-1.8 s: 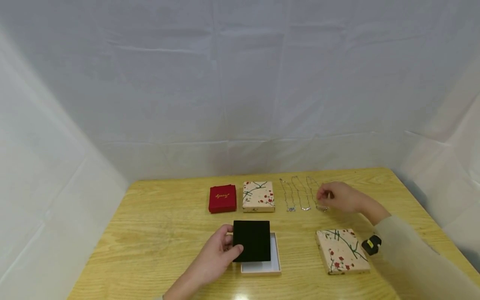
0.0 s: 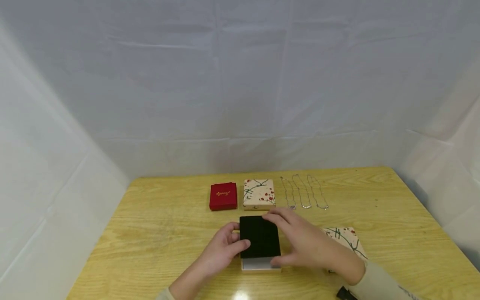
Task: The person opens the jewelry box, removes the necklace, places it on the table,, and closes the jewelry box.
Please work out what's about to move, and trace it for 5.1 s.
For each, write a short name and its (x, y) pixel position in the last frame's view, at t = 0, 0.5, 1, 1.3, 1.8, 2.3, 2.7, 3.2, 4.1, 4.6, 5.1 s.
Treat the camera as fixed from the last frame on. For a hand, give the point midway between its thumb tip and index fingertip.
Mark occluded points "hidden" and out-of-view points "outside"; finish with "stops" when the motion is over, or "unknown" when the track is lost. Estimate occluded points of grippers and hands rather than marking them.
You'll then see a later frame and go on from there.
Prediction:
black foam insert: (259, 237) (262, 237) (267, 237) (270, 240) (275, 243) (276, 246) (275, 247) (270, 250) (260, 251) stops
left hand: (243, 230) (242, 231) (237, 228) (239, 233) (240, 241) (240, 244) stops
right hand: (259, 235) (260, 236) (265, 237) (268, 239) (270, 242) (271, 243) (270, 245) (265, 248) (259, 253) (259, 254) (259, 249)

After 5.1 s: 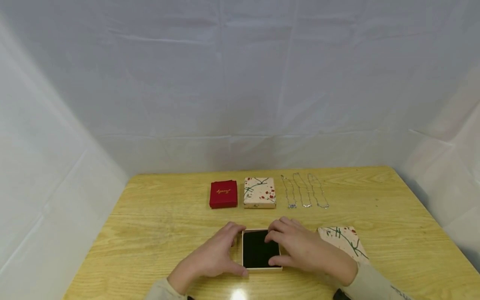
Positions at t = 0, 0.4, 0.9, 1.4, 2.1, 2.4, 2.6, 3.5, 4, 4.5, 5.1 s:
floral jewelry box lid: (344, 245) (344, 245) (344, 245) (344, 245) (344, 245) (344, 245) (344, 245) (342, 248) (342, 249) (338, 244) (324, 235)
right hand: (259, 248) (261, 249) (261, 249) (264, 243) (294, 236) (309, 239) (316, 242) (326, 245) (324, 243) (321, 239) (306, 230)

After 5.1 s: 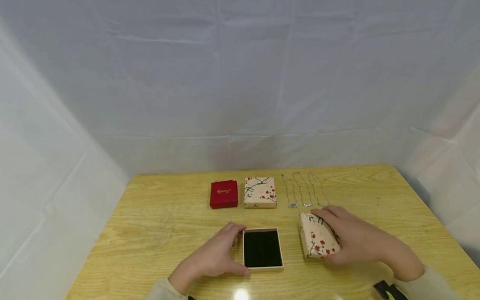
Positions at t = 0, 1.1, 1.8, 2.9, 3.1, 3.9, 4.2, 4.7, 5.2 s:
black foam insert: (263, 249) (262, 251) (253, 262) hidden hidden hidden hidden hidden hidden
jewelry box base with white interior: (263, 250) (266, 251) (262, 257) (261, 260) (261, 260) hidden hidden hidden hidden
floral jewelry box lid: (322, 235) (289, 231) (268, 239) (261, 245) (261, 245) stops
right hand: (307, 230) (277, 226) (258, 235) (252, 240) (252, 240) (252, 242) (257, 241) (265, 242) (267, 241)

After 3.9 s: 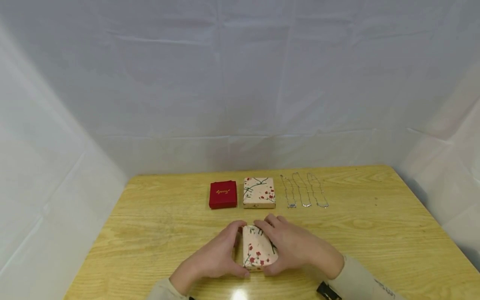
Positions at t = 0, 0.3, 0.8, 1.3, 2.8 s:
right hand: (252, 243) (257, 241) (265, 243) (266, 241) (266, 238)

